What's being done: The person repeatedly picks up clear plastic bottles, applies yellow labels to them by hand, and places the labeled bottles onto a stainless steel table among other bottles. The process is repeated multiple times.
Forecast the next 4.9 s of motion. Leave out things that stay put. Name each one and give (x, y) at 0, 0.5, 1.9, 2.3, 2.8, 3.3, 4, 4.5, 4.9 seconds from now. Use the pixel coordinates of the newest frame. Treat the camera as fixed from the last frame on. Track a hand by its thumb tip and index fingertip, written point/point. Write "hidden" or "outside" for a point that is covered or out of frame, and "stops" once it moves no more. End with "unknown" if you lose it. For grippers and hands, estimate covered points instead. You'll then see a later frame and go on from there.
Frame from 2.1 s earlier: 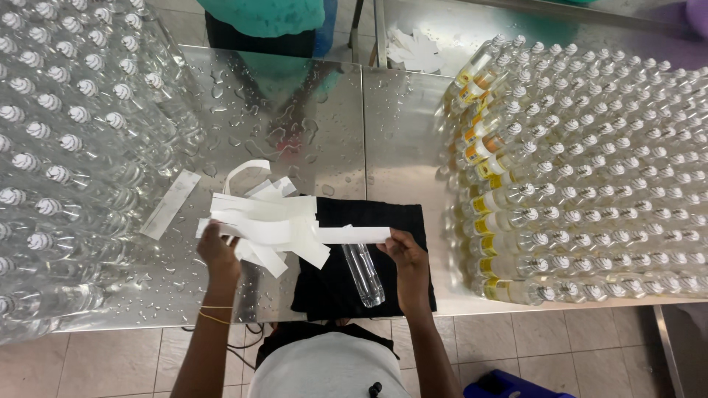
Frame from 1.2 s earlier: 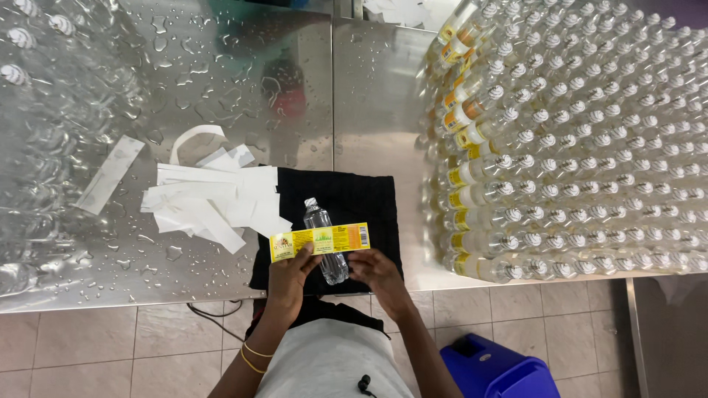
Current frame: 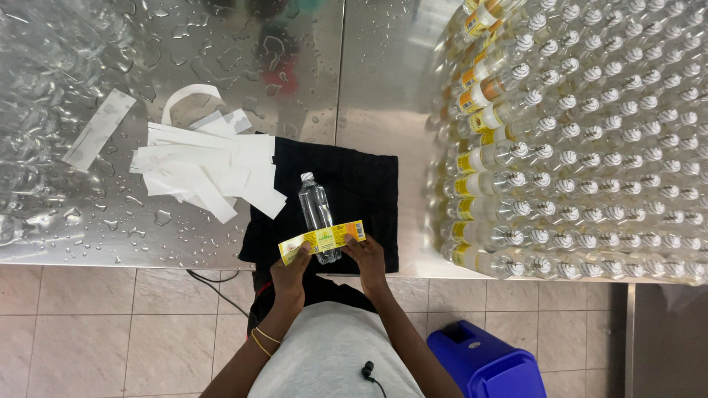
clear plastic bottle: (319, 218) (319, 218) (291, 212) (331, 193) (340, 213) (455, 133) hidden hidden hidden
yellow bottle label: (322, 240) (323, 242) (303, 234) (303, 200) (319, 214) (443, 139) hidden hidden hidden
left hand: (312, 242)/(308, 249) (313, 244)/(307, 251) (310, 228)/(289, 192) (297, 239)/(283, 193) (327, 226)/(326, 196) (361, 194)/(339, 144) (197, 182)/(236, 152) outside outside
right hand: (344, 236)/(346, 232) (345, 236)/(347, 234) (290, 249)/(310, 203) (288, 217)/(311, 191) (335, 243)/(361, 179) (462, 136)/(460, 115) (189, 216)/(191, 155) outside (59, 72)/(43, 21)

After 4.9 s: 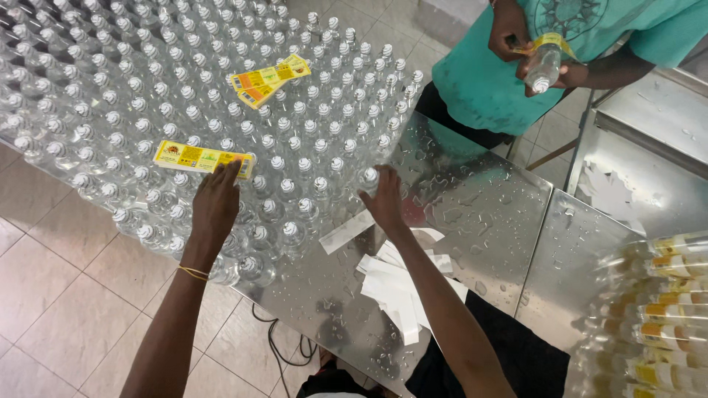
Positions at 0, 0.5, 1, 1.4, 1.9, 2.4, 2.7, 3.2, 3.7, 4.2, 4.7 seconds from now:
clear plastic bottle: (361, 190) (451, 273) (488, 383) outside stops
yellow bottle label: (204, 159) (208, 156) (340, 205) outside outside outside outside outside outside outside outside
left hand: (237, 187)/(240, 161) (217, 168)/(216, 165) (340, 215)/(330, 208) (501, 342)/(495, 327) (527, 383)/(523, 373) (514, 384)/(516, 377) (506, 381)/(505, 370) (489, 340)/(488, 321) (477, 358)/(468, 339) outside/(517, 371) (420, 301)/(419, 293)
right hand: (360, 192)/(375, 165) (460, 267)/(483, 257) (485, 354)/(504, 346) outside/(574, 388) (536, 397)/(536, 373) (525, 391)/(521, 375) (535, 392)/(523, 377) outside/(552, 397) (549, 389)/(549, 378) (523, 392)/(531, 383) outside/(561, 382)

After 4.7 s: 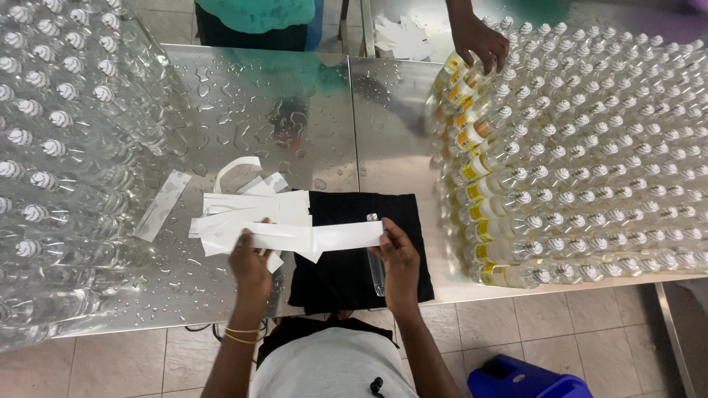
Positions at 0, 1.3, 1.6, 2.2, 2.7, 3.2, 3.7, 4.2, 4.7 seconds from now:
clear plastic bottle: (376, 259) (376, 259) (376, 259) (376, 259) (388, 246) (375, 246) (390, 250) (362, 259) (377, 237)
yellow bottle label: (348, 235) (389, 271) (383, 274) (380, 275) (381, 271) (382, 279) (378, 276) (341, 272) (365, 243)
white label backing strip: (277, 237) (207, 229) stops
left hand: (249, 229)/(255, 222) (383, 273)/(374, 277) (373, 275)/(365, 282) (371, 277)/(363, 283) (374, 275)/(363, 276) (372, 255)/(352, 229) (385, 273)/(364, 222) (355, 280)/(351, 262) (379, 251)/(367, 218)
right hand: (381, 236)/(383, 221) (412, 272)/(406, 269) (406, 266)/(404, 269) (402, 269)/(400, 270) (382, 277)/(398, 268) (382, 294)/(417, 250) (360, 286)/(374, 255) (331, 280)/(367, 235) (380, 240)/(373, 220)

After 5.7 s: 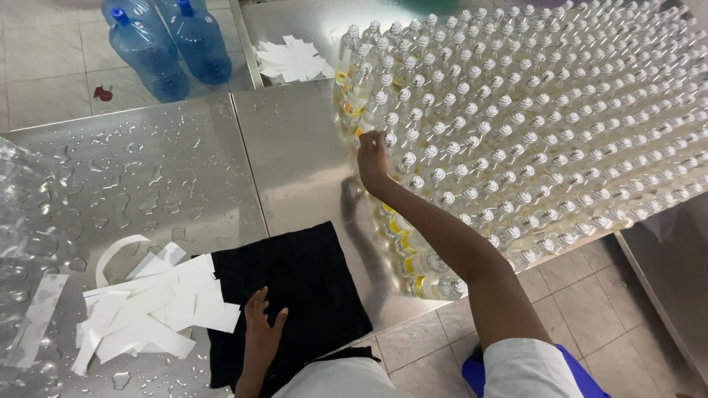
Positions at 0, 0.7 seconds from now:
left hand: (284, 311)/(265, 289) (253, 335)/(243, 317)

